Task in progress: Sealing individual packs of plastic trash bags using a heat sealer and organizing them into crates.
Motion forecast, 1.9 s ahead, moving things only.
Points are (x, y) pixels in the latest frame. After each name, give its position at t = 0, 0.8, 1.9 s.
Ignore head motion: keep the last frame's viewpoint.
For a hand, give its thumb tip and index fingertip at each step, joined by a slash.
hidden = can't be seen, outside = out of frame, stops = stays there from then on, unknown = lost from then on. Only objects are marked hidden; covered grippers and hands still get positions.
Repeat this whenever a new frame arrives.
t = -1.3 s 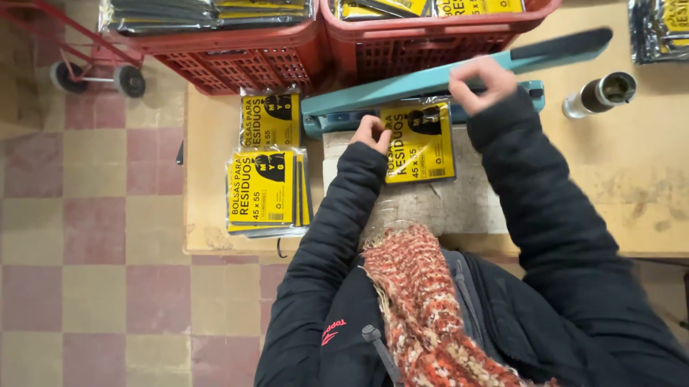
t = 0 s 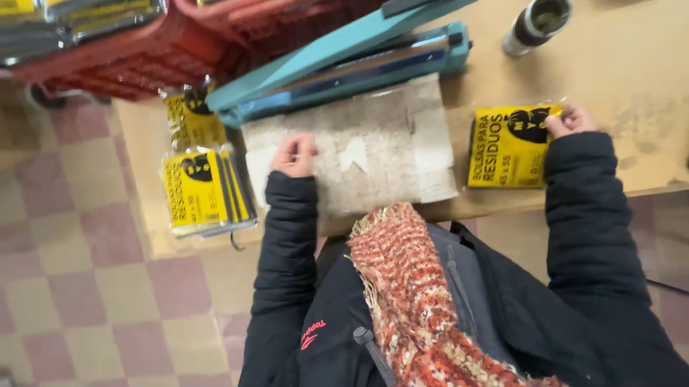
yellow trash bag pack: (515, 146) (561, 142) hidden
yellow trash bag pack: (192, 187) (249, 191) (374, 125)
left hand: (305, 141)/(307, 140) (217, 177)/(211, 183) (347, 121)/(343, 114)
right hand: (544, 118)/(555, 109) (462, 122)/(468, 120) (409, 100)/(408, 87)

